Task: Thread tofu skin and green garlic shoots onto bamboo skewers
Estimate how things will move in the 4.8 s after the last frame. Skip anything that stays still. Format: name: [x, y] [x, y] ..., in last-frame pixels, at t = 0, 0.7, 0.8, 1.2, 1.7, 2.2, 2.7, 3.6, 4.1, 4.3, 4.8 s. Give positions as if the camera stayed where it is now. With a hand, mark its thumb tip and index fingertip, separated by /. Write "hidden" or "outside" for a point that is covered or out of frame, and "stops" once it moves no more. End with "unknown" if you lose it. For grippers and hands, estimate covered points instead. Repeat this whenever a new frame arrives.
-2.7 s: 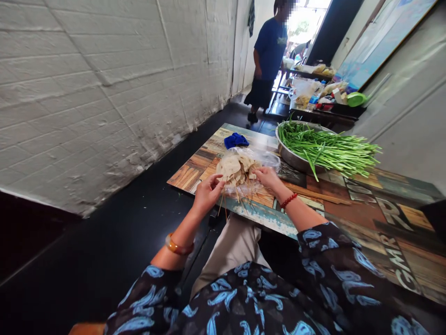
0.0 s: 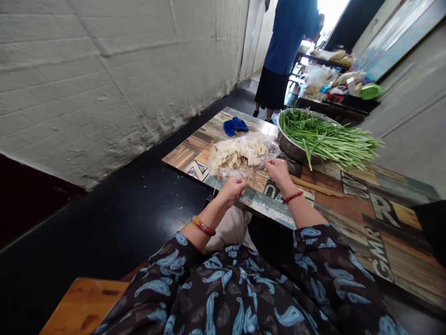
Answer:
left hand: [250, 184]/[246, 189] [257, 178]/[259, 185] [250, 179]/[253, 184] [247, 183]/[248, 188] [245, 183]/[246, 188] [239, 184]/[239, 191] [241, 184]/[242, 190] [239, 197]/[242, 194] [211, 195]/[216, 193] [203, 187]/[209, 185] [224, 146]/[223, 137]
right hand: [266, 163]/[262, 168] [260, 169]/[257, 173] [262, 167]/[259, 172] [259, 164]/[255, 166] [252, 163]/[253, 166] [252, 158]/[252, 161] [243, 157]/[245, 161] [216, 169]/[215, 177] [208, 164]/[211, 168] [218, 158]/[221, 166] [246, 162]/[245, 163]

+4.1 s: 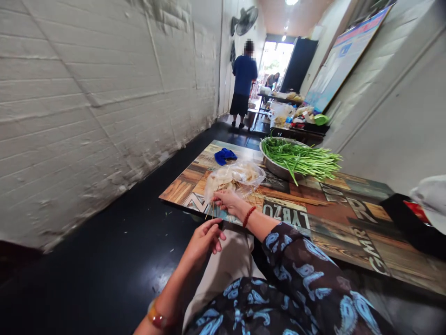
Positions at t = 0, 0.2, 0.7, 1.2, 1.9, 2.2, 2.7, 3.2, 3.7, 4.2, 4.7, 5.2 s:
left hand: [222, 222]/[223, 221] [215, 215]/[216, 213] [224, 175]/[222, 167] [228, 157]/[228, 161] [228, 165]/[229, 167] [221, 167]/[224, 170] [222, 167]/[224, 173] [221, 166]/[222, 173] [219, 167]/[222, 172] [214, 213]/[211, 219] [231, 219]/[229, 226] [218, 200]/[212, 202]
right hand: [212, 193]/[215, 197] [220, 186]/[225, 193] [245, 186]/[244, 188] [245, 184]/[242, 185] [251, 182]/[248, 180] [234, 201]/[232, 203] [241, 198]/[240, 203] [237, 194]/[234, 199] [238, 198]/[236, 196] [231, 209]/[230, 209] [225, 215]/[225, 213] [221, 206]/[225, 213]

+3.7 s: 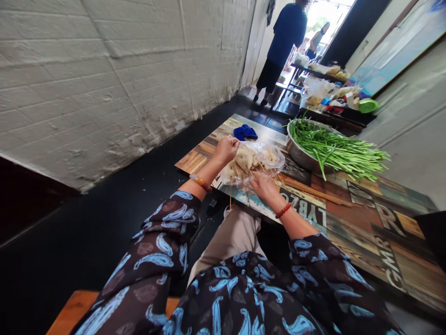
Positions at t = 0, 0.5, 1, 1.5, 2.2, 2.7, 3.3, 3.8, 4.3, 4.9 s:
left hand: [238, 143]/[239, 149] [226, 190]/[222, 196] [243, 200]/[240, 206] [232, 178]/[225, 179] [225, 183]/[221, 170] [231, 199]/[230, 202] [221, 175]/[220, 172] [231, 161]/[233, 153] [237, 133]/[238, 138] [237, 139]/[238, 142]
right hand: [252, 180]/[250, 177] [243, 189]/[243, 190] [237, 194]/[237, 192] [235, 186]/[239, 193] [235, 185]/[242, 192] [233, 182]/[239, 187] [255, 199]/[256, 202] [269, 202]/[265, 203] [258, 180]/[256, 183] [249, 180]/[247, 185]

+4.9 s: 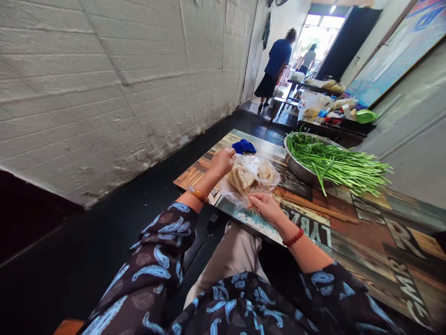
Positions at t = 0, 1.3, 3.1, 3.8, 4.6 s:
clear plastic bag of tofu skin skewers: [247, 179] [253, 180] [253, 201] [251, 203] [256, 195]
left hand: [234, 156]/[235, 159] [236, 168]/[240, 166] [262, 176]/[270, 165] [263, 175]/[260, 175] [257, 189]/[248, 163]
right hand: [246, 197]/[244, 202] [265, 166]/[263, 168] unknown

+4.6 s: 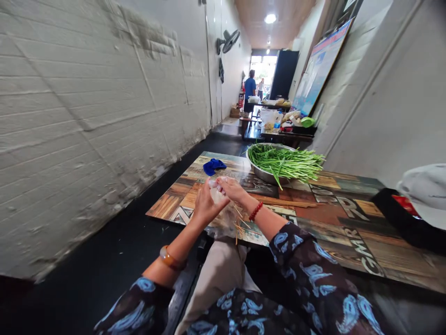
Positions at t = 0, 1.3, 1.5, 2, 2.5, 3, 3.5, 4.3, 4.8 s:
clear plastic bag of tofu skin skewers: [224, 207] [222, 215] [221, 218] [218, 214] [219, 214] [223, 216] [235, 223] [215, 209] [211, 209]
bundle of bamboo skewers: [282, 200] [282, 200] [282, 200] [282, 200] [282, 200] [282, 200] [282, 200] [275, 201] [327, 193]
left hand: [225, 201]/[213, 181] [222, 201]/[222, 207] [222, 202]/[220, 205] [217, 196]/[221, 193] [218, 198]/[216, 198] [216, 192]/[216, 192] [242, 207]/[236, 198] [202, 181]/[202, 184] [198, 184]/[197, 189]
right hand: [216, 179]/[215, 187] [217, 187]/[219, 194] [218, 192]/[217, 198] [217, 197]/[218, 200] [219, 198]/[216, 201] [231, 199]/[229, 203] [235, 200]/[233, 192] [287, 204]/[286, 203] [326, 199]/[321, 201]

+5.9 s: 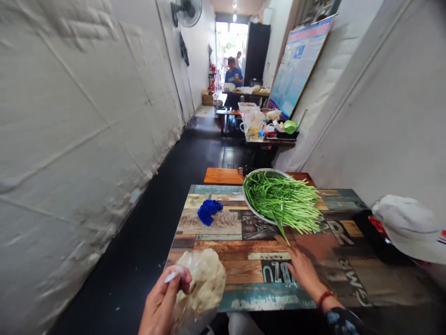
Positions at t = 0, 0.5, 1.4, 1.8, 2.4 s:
clear plastic bag of tofu skin skewers: [199, 284] [145, 260] [38, 180] [107, 131] [168, 110]
bundle of bamboo skewers: [289, 246] [305, 267] [305, 267] [305, 267] hidden
blue cloth: [209, 211] [209, 210] [191, 231] [190, 211] hidden
left hand: [182, 270]/[187, 283] [106, 242]/[111, 257] [41, 159]/[46, 171] [97, 114]/[100, 123] [167, 104]/[167, 108]
right hand: [289, 263]/[283, 250] [213, 216]/[215, 202] [196, 248]/[201, 237] [192, 177]/[193, 174] [165, 112]/[170, 110]

